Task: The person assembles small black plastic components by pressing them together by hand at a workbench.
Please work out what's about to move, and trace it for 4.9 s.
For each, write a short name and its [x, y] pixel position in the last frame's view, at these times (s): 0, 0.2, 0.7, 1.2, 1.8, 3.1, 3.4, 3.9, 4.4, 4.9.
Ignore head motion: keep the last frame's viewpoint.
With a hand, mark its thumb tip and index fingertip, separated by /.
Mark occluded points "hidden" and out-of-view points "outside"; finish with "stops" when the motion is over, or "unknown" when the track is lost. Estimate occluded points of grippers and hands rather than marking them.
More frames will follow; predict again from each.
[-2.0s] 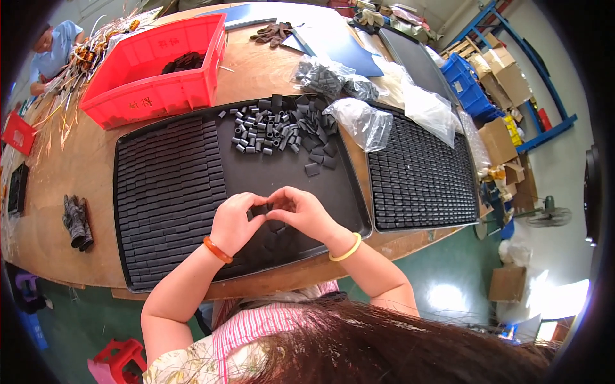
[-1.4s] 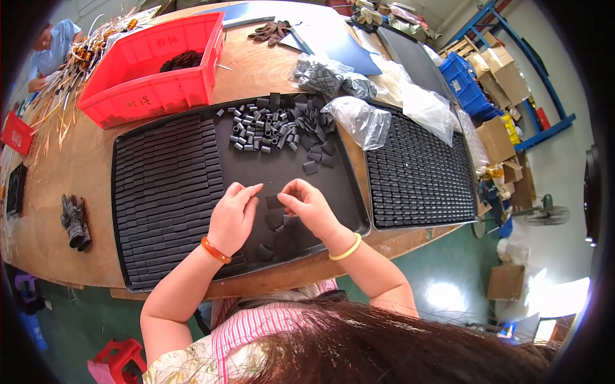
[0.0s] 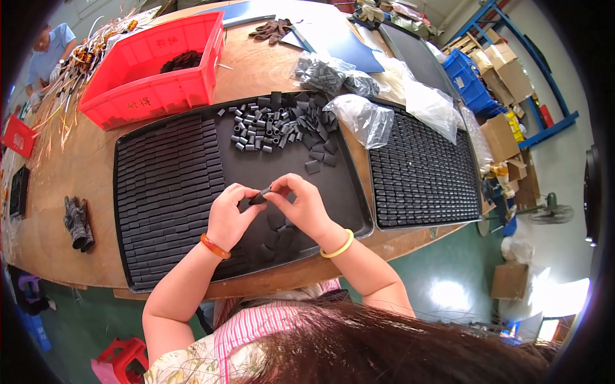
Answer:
flat black plastic sleeve: hidden hidden hidden hidden hidden [254, 195] [242, 191] stops
left hand: [261, 208]/[257, 197] [260, 207]/[257, 194] [260, 205]/[259, 191] [216, 144]/[214, 136] [195, 122]/[201, 118] [256, 197]/[257, 182] [250, 196]/[247, 181] stops
right hand: [268, 197]/[276, 189] [268, 202]/[276, 195] [265, 206]/[271, 199] [266, 200]/[269, 193] [261, 207]/[266, 204] [271, 186]/[273, 182] [266, 154]/[270, 147] [260, 180]/[258, 173] [257, 191]/[262, 185] [253, 194]/[258, 188]

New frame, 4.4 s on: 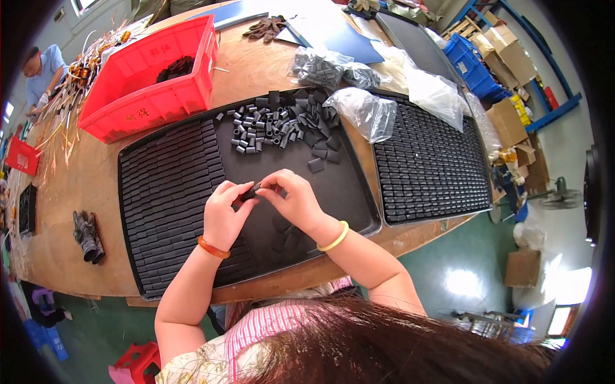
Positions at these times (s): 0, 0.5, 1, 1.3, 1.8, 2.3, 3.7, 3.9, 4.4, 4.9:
left hand: [255, 201]/[253, 184] [254, 201]/[252, 184] [204, 121]/[201, 116] [199, 124]/[201, 120] [196, 130]/[201, 121] [199, 131]/[201, 123] [295, 152]/[293, 129] [277, 152]/[277, 130] [284, 200]/[274, 171] [287, 209]/[281, 183]
right hand: [260, 194]/[266, 187] [257, 197]/[262, 191] [255, 199]/[257, 195] [253, 202]/[257, 199] [251, 204]/[257, 202] [251, 204]/[256, 200] [264, 186]/[267, 181] [288, 161]/[290, 154] [281, 151]/[292, 125] [294, 165]/[294, 153]

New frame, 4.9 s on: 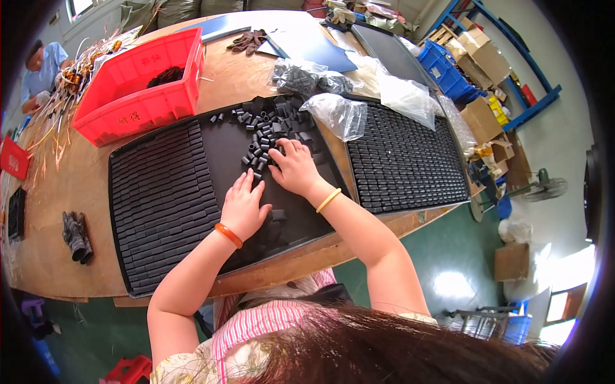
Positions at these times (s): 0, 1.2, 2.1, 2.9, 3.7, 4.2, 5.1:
flat black plastic sleeve: hidden hidden hidden hidden [264, 193] [228, 185] [258, 207]
handful of small black tubes: hidden [304, 157] [292, 214] hidden hidden hidden hidden
left hand: [268, 207]/[261, 182] [254, 204]/[254, 194] [244, 197]/[246, 194] [252, 193]/[253, 189] [264, 198]/[263, 184] [231, 189]/[228, 182] [261, 217]/[260, 203]
right hand: [273, 165]/[273, 154] [307, 135]/[296, 140] [282, 194]/[275, 200] [266, 183]/[266, 189] [274, 191]/[272, 193] [261, 253]/[255, 249] [268, 203]/[270, 197]

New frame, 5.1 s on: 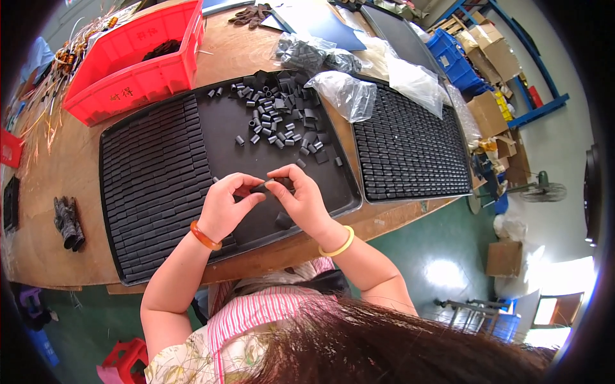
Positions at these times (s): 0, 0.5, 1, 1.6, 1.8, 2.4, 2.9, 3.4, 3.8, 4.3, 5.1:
flat black plastic sleeve: [258, 188] [262, 200] [252, 220] [242, 242] stops
flat black plastic sleeve: hidden hidden hidden [283, 220] [279, 211] [280, 194] [262, 194] [264, 196] [262, 195] [264, 197] [241, 235]
left hand: [260, 199]/[259, 184] [261, 207]/[262, 193] [240, 179]/[241, 171] [242, 180]/[244, 172] [244, 181]/[245, 172] [274, 209]/[273, 188] [262, 201]/[260, 189] [265, 204]/[261, 193] [265, 202]/[258, 190] [261, 205]/[263, 186] [225, 169]/[229, 162]
right hand: [268, 185]/[271, 178] [272, 204]/[273, 200] [252, 236]/[257, 232] [284, 222]/[293, 215] [281, 214]/[291, 207] [272, 203]/[278, 199] [289, 196]/[280, 187] [275, 192]/[280, 185] [275, 189]/[279, 188] [270, 201]/[276, 194] [247, 218]/[251, 207]

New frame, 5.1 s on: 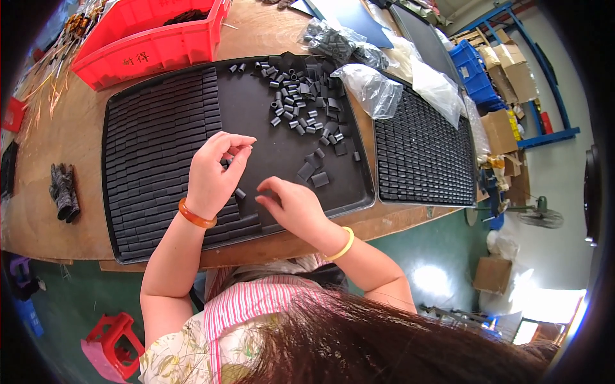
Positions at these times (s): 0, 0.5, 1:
handful of small black tubes: hidden [288, 193] [326, 182]
left hand: [245, 149]/[250, 142] [234, 148]/[234, 139] [231, 160]/[241, 138]
right hand: [259, 203]/[263, 192] [276, 177]/[269, 170] [332, 160]/[318, 159]

